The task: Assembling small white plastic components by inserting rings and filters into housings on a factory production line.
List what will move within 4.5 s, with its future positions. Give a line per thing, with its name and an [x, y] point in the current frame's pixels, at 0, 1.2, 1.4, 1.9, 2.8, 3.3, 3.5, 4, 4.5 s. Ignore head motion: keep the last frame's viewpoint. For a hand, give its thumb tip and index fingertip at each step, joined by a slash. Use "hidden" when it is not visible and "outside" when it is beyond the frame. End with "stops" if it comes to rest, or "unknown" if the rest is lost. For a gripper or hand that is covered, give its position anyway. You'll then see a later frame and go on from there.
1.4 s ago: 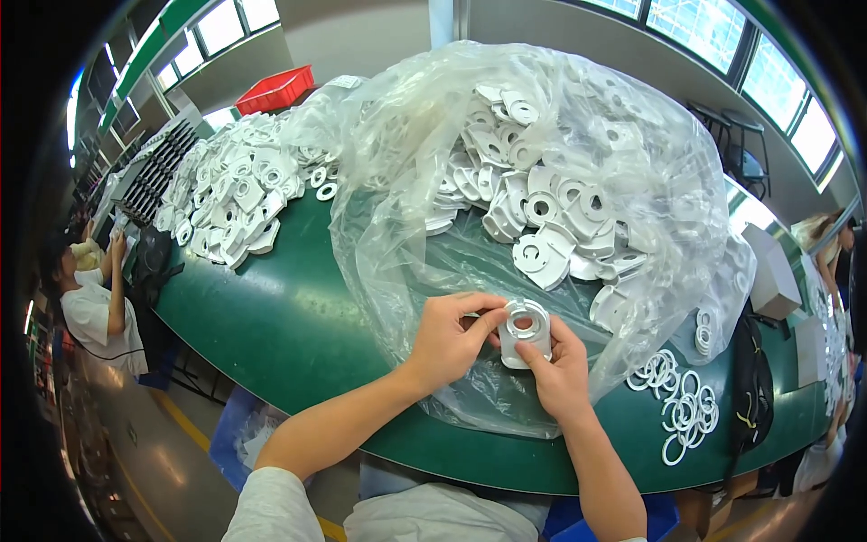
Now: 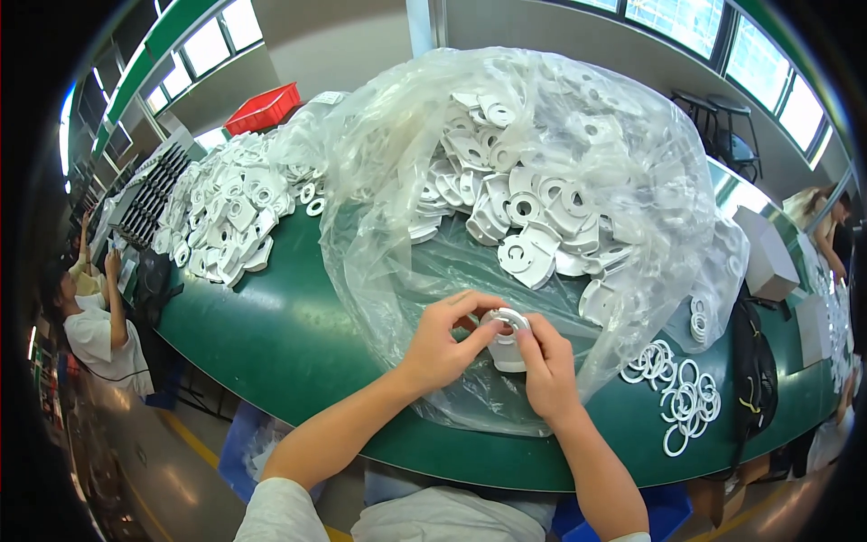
white plastic housing: [508, 341] [491, 345] [510, 327] [511, 330] [383, 280] hidden hidden hidden hidden
white plastic housing: hidden hidden hidden hidden hidden hidden hidden [457, 250] [449, 269]
left hand: [496, 327]/[503, 309] [487, 323]/[493, 308] [498, 333]/[507, 309] [503, 342]/[511, 323] [363, 279]/[367, 269] [302, 187]/[302, 178] [462, 246]/[476, 224] [437, 279]/[442, 263] [550, 343]/[573, 318]
right hand: [524, 330]/[507, 326] [502, 354]/[491, 323] [515, 340]/[506, 310] [510, 341]/[504, 320] [518, 338]/[514, 311] [508, 341]/[497, 334] [506, 342]/[495, 335] [496, 342]/[489, 335] [545, 301]/[516, 287]

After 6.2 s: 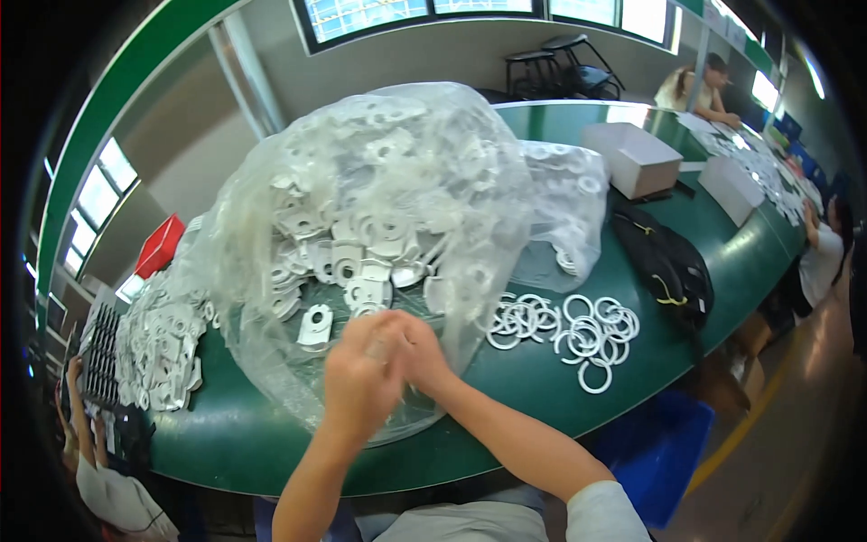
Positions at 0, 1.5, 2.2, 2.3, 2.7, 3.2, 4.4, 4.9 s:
white plastic housing: [370, 318] [379, 348] [383, 349] [383, 350] [383, 350] [384, 345] [377, 357] [375, 360]
left hand: [407, 364]/[424, 330] [362, 368]/[373, 350] [368, 375]/[379, 355] [369, 375]/[377, 355] [374, 377]/[378, 355] [372, 377]/[381, 354] [355, 353]/[356, 341] [362, 358]/[362, 342]
right hand: [384, 323]/[378, 321] [387, 358]/[370, 344] [391, 362]/[374, 345] [391, 363]/[375, 346] [393, 365]/[375, 346] [393, 339]/[381, 339] [385, 342]/[373, 347] [378, 350]/[372, 359]

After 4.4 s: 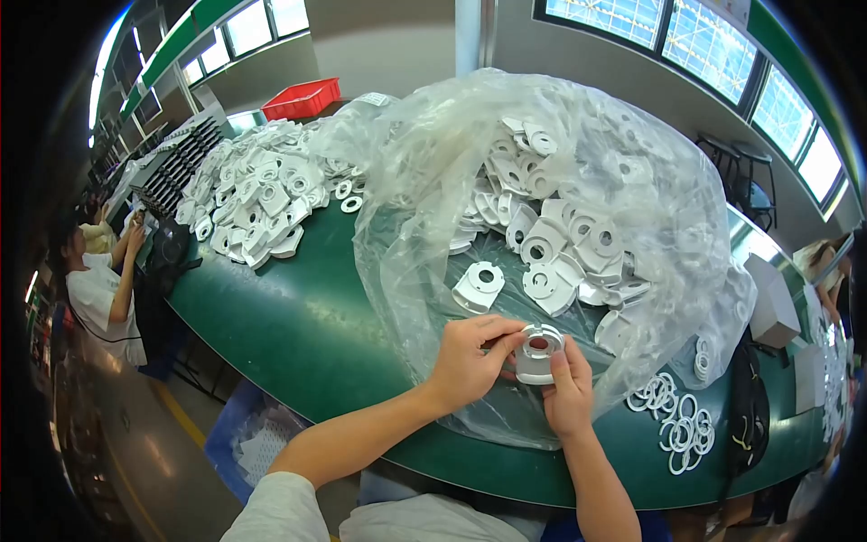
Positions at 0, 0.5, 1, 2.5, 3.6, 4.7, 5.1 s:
white plastic housing: [478, 286] [478, 286] [478, 286] [526, 317] hidden [516, 335] [530, 345]
left hand: [520, 338]/[528, 327] [527, 349]/[537, 334] [530, 354]/[533, 337] [524, 318]/[532, 287] [602, 338]/[617, 327] [614, 400]/[620, 397] [582, 289]/[587, 286]
right hand: [555, 346]/[536, 341] [545, 349]/[526, 351] [555, 341]/[529, 354] [537, 330]/[520, 319] [528, 341]/[528, 319] [523, 327]/[519, 317] [539, 330]/[527, 324]

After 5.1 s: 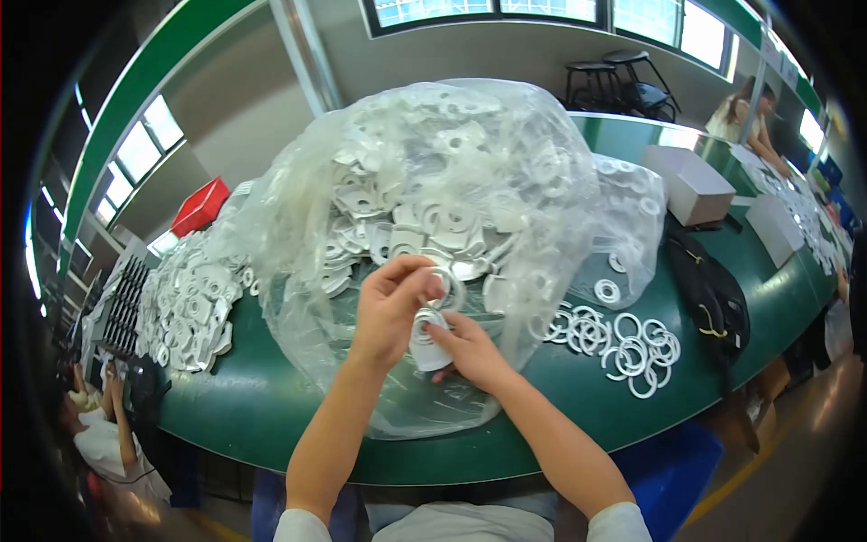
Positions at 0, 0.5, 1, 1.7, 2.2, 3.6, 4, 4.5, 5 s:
white plastic housing: [429, 341] [427, 348] [426, 362] [428, 356] [435, 344] [433, 356] [435, 359] [437, 367] [415, 347]
thin white plastic ring: [443, 290] [367, 315] [406, 349] [420, 344] [431, 328] [430, 334] [431, 338] [432, 353] [401, 338]
left hand: [429, 276]/[435, 270] [366, 302]/[367, 284] [405, 336]/[405, 319] [399, 325]/[400, 311] [410, 330]/[417, 321] [418, 338]/[423, 324] [421, 341]/[426, 334] [425, 339]/[421, 338] [382, 336]/[381, 330]
right hand: [429, 325]/[423, 323] [430, 360]/[420, 333] [430, 372]/[417, 337] [426, 357]/[418, 338] [435, 345]/[428, 325] [435, 336]/[424, 342] [436, 338]/[423, 346] [442, 331]/[435, 360] [461, 315]/[437, 350]

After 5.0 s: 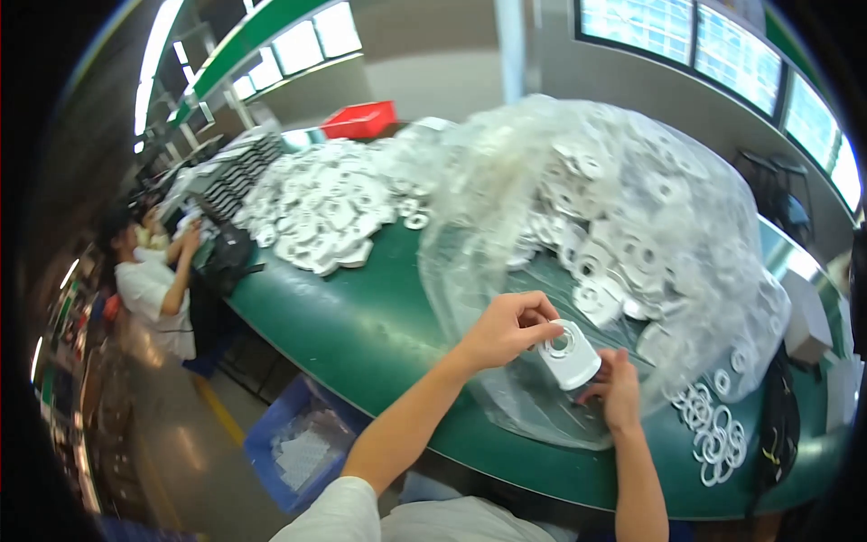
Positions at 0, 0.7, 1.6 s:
white plastic housing: [568, 354] [558, 369] [361, 257]
left hand: [549, 331]/[548, 324] [554, 364]/[561, 343] [344, 247]/[341, 245]
right hand: [621, 344]/[576, 364] [569, 375]/[563, 357] [581, 364]/[581, 344]

